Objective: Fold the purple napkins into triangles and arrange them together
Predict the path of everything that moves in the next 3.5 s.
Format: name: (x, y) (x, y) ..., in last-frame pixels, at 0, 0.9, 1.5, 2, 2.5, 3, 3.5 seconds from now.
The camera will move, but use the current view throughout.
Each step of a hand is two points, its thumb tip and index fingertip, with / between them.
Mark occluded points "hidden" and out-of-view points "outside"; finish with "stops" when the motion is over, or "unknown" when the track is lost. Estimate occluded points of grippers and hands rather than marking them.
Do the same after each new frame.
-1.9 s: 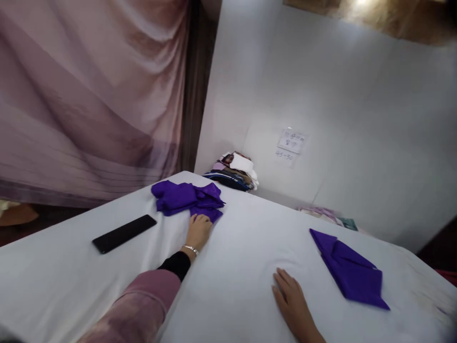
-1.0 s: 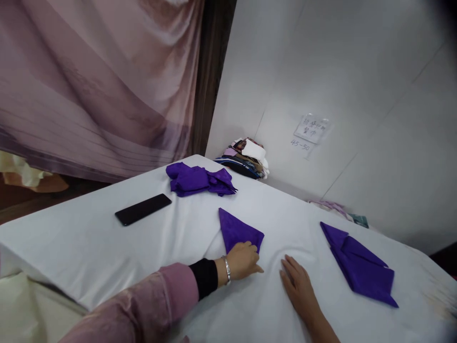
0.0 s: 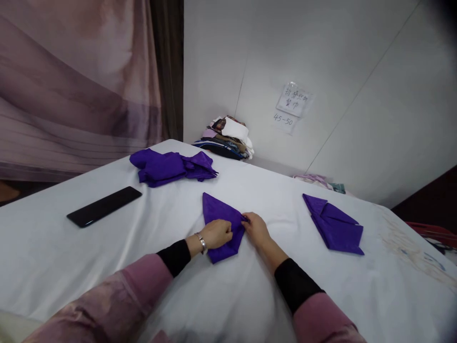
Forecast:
purple napkin: (223, 219) (230, 236) (224, 239) (220, 242) (242, 245) (239, 252) (227, 233)
left hand: (230, 231)/(228, 236) (199, 239)/(194, 247) (189, 238)/(183, 246) (183, 237)/(176, 247) (190, 228)/(184, 235) (204, 212)/(206, 214) (166, 93)/(172, 97)
right hand: (245, 221)/(241, 215) (235, 257)/(231, 253) (293, 255)/(288, 256) (258, 235)/(255, 235) (309, 259)/(306, 258) (307, 282)/(303, 273) (293, 281)/(281, 257)

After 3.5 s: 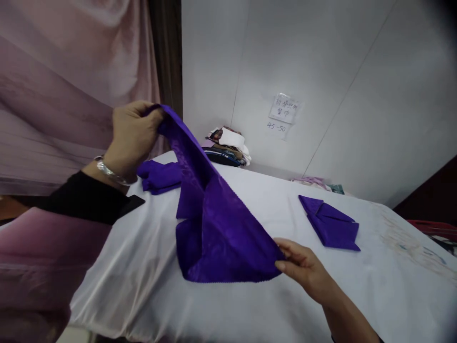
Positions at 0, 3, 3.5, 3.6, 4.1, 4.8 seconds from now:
purple napkin: (218, 224) (232, 249) (234, 240) (232, 247) (240, 235) (240, 225)
right hand: (279, 266)/(269, 246) (329, 291)/(319, 287) (328, 300)/(325, 288) (334, 306)/(330, 301) (321, 252)/(324, 261) (286, 211)/(288, 217)

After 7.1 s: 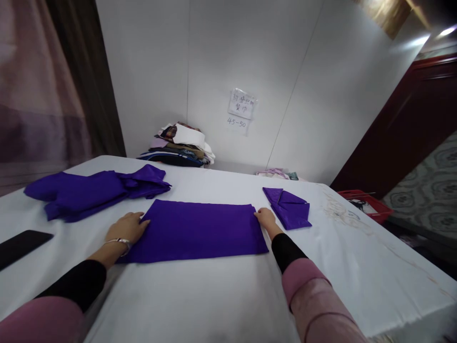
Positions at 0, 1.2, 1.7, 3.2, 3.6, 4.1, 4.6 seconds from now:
left hand: (148, 219)/(144, 216) (142, 218)/(141, 214) (143, 217)/(142, 214) (147, 215)/(146, 209) (149, 215)/(148, 210) (171, 220)/(174, 212) (158, 218)/(155, 214)
right hand: (256, 214)/(257, 214) (255, 207)/(256, 211) (247, 221)/(241, 214) (258, 214)/(257, 209) (258, 215)/(257, 211) (234, 221)/(234, 215) (225, 234)/(227, 222)

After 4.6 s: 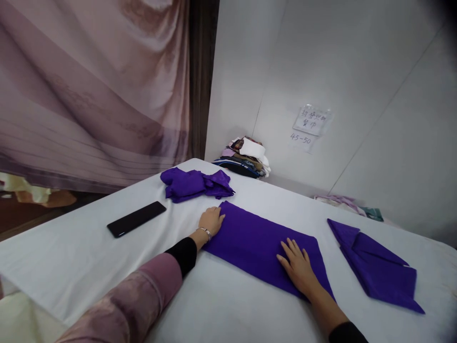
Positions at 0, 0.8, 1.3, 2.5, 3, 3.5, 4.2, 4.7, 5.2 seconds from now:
purple napkin: (263, 246) (262, 246) (257, 242) (255, 243) (256, 242) (253, 240) (258, 240) (264, 246) (265, 250)
left hand: (223, 216)/(221, 211) (217, 215)/(216, 217) (245, 226)/(242, 215) (240, 230)/(237, 216) (240, 226)/(236, 213) (245, 235)/(242, 219) (247, 235)/(243, 220) (264, 253)/(258, 236) (217, 230)/(208, 215)
right hand: (279, 256)/(281, 243) (283, 258)/(285, 244) (281, 254)/(285, 241) (313, 240)/(313, 241) (318, 242)/(316, 244) (257, 243)/(263, 229) unknown

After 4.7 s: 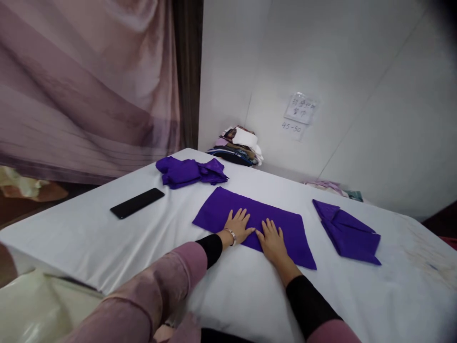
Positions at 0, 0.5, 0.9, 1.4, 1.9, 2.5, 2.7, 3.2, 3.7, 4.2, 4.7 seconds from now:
purple napkin: (256, 223) (256, 226) (257, 225) (252, 224) (244, 218) (250, 221) (249, 220) (249, 220) (250, 217) (251, 221) (251, 222)
left hand: (255, 228)/(250, 215) (213, 211)/(204, 199) (242, 212)/(237, 201) (224, 198)/(216, 190) (231, 205)/(224, 194) (230, 205)/(224, 194) (235, 204)/(228, 194) (216, 214)/(216, 204) (239, 221)/(236, 207) (202, 213)/(203, 205) (245, 207)/(245, 198)
right hand: (258, 232)/(262, 222) (257, 234)/(261, 223) (257, 233)/(261, 223) (256, 231)/(261, 221) (247, 212)/(254, 203) (291, 218)/(299, 214) (276, 214)/(284, 208) (276, 237)/(284, 227) (263, 232)/(271, 219) (296, 247)/(300, 236) (245, 206)/(250, 200)

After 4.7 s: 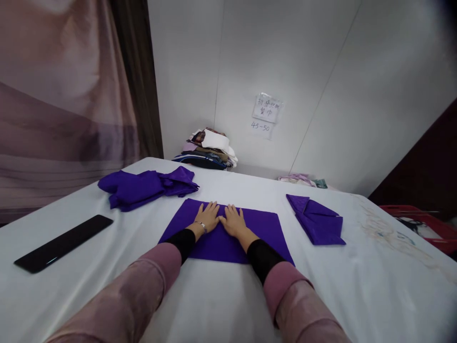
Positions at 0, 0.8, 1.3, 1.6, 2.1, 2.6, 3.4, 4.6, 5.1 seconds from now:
left hand: (220, 216)/(220, 207) (188, 208)/(181, 200) (199, 237)/(201, 223) unknown
right hand: (219, 216)/(225, 208) (263, 218)/(270, 211) (236, 239)/(242, 224) (272, 244)/(277, 231) (258, 244)/(263, 230) (234, 218)/(241, 208) (252, 217)/(260, 208) (274, 270)/(267, 252) (292, 268)/(275, 255)

